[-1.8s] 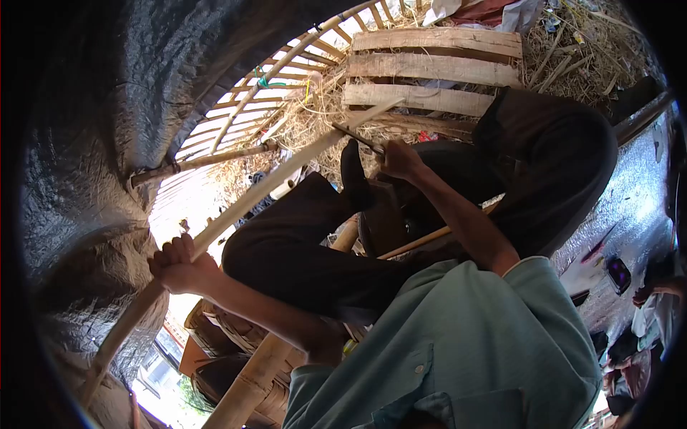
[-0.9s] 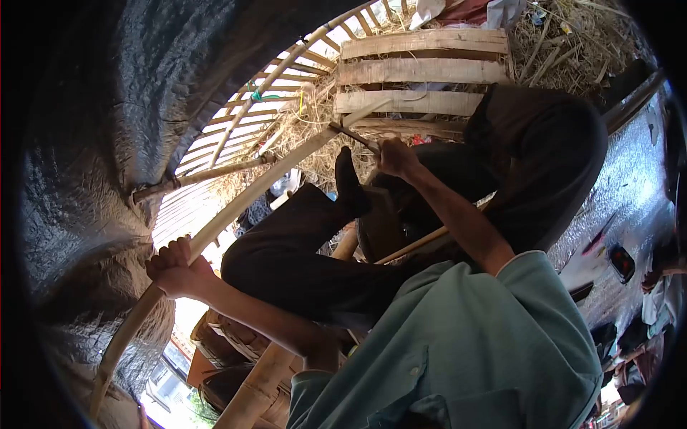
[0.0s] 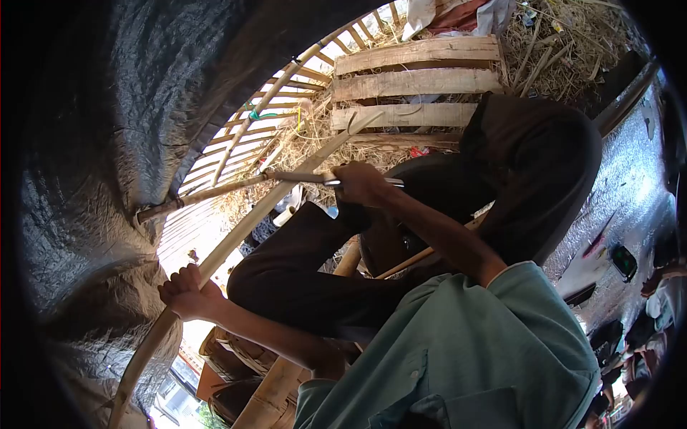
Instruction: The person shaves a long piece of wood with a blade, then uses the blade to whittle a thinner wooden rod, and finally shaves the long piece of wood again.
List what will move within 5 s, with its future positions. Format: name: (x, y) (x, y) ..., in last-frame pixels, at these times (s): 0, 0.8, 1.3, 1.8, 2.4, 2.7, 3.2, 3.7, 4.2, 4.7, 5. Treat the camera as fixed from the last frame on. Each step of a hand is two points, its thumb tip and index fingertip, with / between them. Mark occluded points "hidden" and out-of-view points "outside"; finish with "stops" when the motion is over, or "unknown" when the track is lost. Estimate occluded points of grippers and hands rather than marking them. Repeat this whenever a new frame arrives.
long bamboo strip: (233, 240) (238, 234) (242, 230) (241, 234) (228, 243) (216, 264) (214, 271) (217, 260) (220, 256) stops
metal-handled knife: (322, 179) (318, 171) (367, 134) (389, 117) (364, 135) (389, 156) (340, 175) (327, 178) (339, 164) (322, 174) (353, 144)
left hand: (158, 287)/(173, 290) (160, 281)/(178, 297) (159, 282)/(178, 295) (159, 279)/(175, 291) (159, 282)/(179, 296) stops
right hand: (338, 190)/(341, 181) (342, 169)/(342, 160) (381, 143)/(382, 138) (399, 125)/(403, 125) (369, 149)/(377, 133) (388, 165)/(397, 156) (350, 189)/(359, 180) (337, 200)/(346, 186) (350, 177)/(360, 170) (332, 184)/(340, 170) (358, 158)/(367, 153)

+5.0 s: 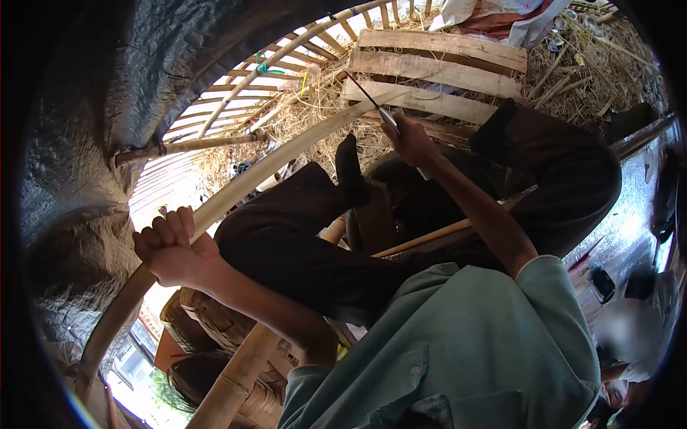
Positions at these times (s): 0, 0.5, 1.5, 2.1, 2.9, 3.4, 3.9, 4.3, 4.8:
metal-handled knife: (381, 112) (343, 129) (361, 120) (388, 135) (339, 142) (352, 137) (347, 133) (362, 133) (357, 138)
right hand: (384, 126)/(392, 124) (359, 147)/(370, 139) (370, 139)/(379, 138) (390, 143)/(402, 141) (352, 160)/(366, 155) (362, 152)/(371, 149) (356, 149)/(366, 151) (370, 150)/(382, 150) (368, 153)/(379, 146)

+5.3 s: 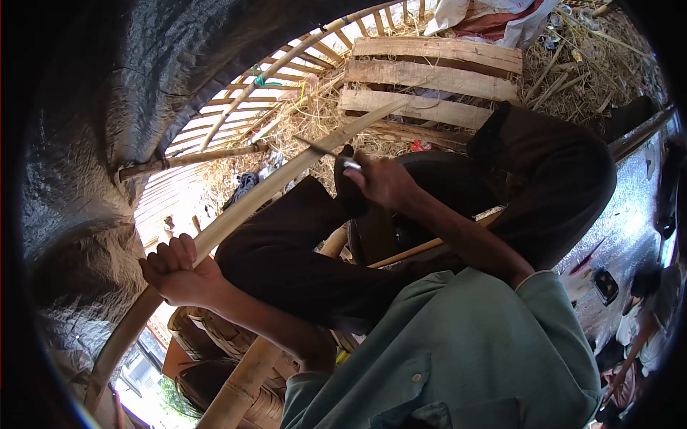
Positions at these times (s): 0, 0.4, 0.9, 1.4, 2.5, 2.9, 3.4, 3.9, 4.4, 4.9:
metal-handled knife: (340, 159) (335, 164) (334, 160) (351, 147) (333, 144) (346, 145) (331, 150) (289, 169) (316, 156) (345, 142)
right hand: (357, 169)/(367, 162) (344, 181)/(358, 170) (340, 178)/(355, 167) (360, 159)/(369, 155) (342, 154)/(351, 151) (355, 152)/(362, 151) (343, 152)/(353, 149) (306, 178)/(317, 163) (328, 169)/(339, 158) (350, 150)/(362, 148)

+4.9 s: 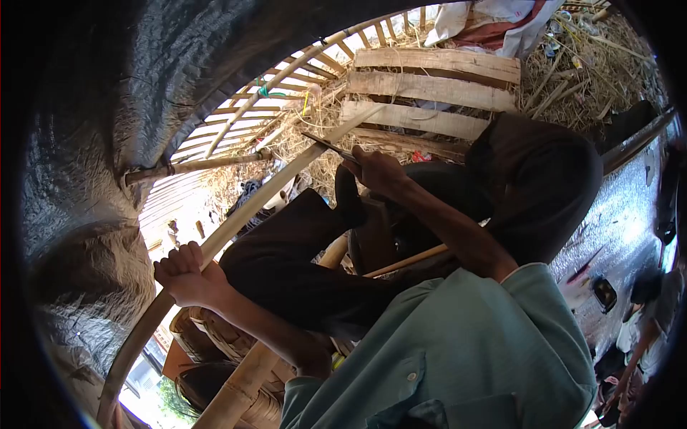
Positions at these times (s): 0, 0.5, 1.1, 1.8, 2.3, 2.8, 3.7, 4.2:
long bamboo strip: (228, 230) (232, 234) (241, 221) (211, 236) (221, 226) (229, 222) (236, 222) (238, 214)
metal-handled knife: (343, 154) (346, 150) (358, 141) (336, 164) (339, 163) (341, 161) (338, 164) (318, 163)
left hand: (157, 259)/(177, 279) (162, 265)/(183, 283) (182, 235)/(205, 255) (125, 268)/(148, 289) (147, 263)/(178, 257) (144, 267)/(183, 269) (170, 253)/(190, 255) (170, 240)/(196, 246)
right hand: (348, 163)/(360, 160) (348, 163)/(359, 158) (362, 149)/(371, 142) (343, 173)/(358, 171) (347, 173)/(361, 171) (348, 169)/(358, 166) (342, 173)/(351, 169) (329, 167)/(340, 163)

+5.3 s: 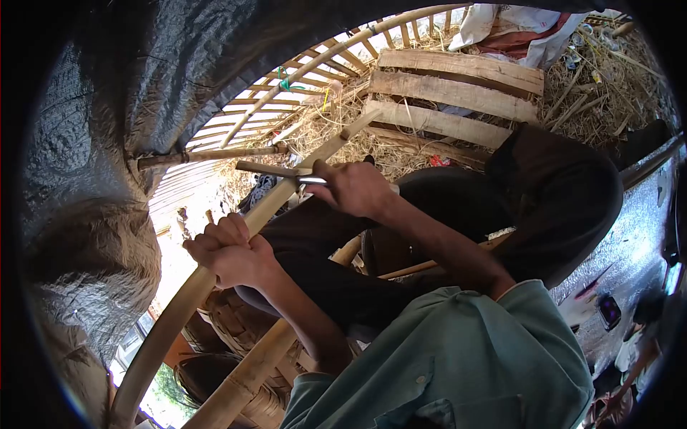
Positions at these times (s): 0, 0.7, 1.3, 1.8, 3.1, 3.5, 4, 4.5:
long bamboo strip: (258, 218) (254, 215) (255, 215) (255, 221) (259, 208) (257, 212) (259, 204) (253, 205)
metal-handled knife: (298, 177) (354, 148) (348, 149) (299, 166) (332, 151) (370, 130) (355, 122) (361, 120)
left hand: (188, 244)/(219, 254) (187, 250)/(213, 253) (184, 239)/(215, 249) (186, 249)/(213, 260) (183, 247)/(203, 258) (181, 254)/(199, 261) (187, 240)/(208, 251) (180, 238)/(201, 250)
right hand: (315, 188)/(323, 169) (353, 157)/(363, 153) (345, 158)/(354, 150) (317, 176)/(326, 164) (343, 158)/(350, 152) (375, 146)/(383, 143) (356, 126)/(366, 126) (367, 128)/(377, 126)

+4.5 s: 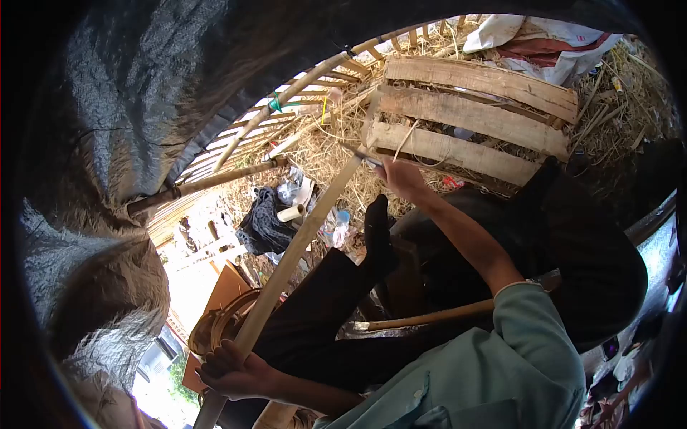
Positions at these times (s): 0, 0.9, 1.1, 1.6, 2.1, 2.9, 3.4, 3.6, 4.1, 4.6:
long bamboo strip: (261, 311) (252, 330) (252, 346) (156, 372) (87, 346) (181, 422) (207, 414) (213, 415) (262, 375) (266, 358)
metal-handled knife: (369, 160) (408, 168) (450, 189) (449, 213) (471, 238) (457, 239) (435, 218) (424, 230) (341, 252) (418, 220)
left hand: (198, 362)/(223, 374) (197, 369)/(226, 378) (205, 368)/(233, 375) (186, 375)/(228, 375) (142, 359)/(213, 353) (152, 403)/(200, 412) (182, 396)/(223, 401) (182, 401)/(226, 405) (186, 386)/(229, 392) (189, 384)/(232, 395)
right hand: (377, 170)/(389, 167) (411, 179)/(423, 172) (452, 200)/(466, 194) (457, 236)/(474, 198) (480, 261)/(504, 222) (475, 258)/(501, 235) (448, 241)/(466, 219) (425, 246)/(441, 236) (348, 274)/(359, 261) (416, 228)/(426, 219)

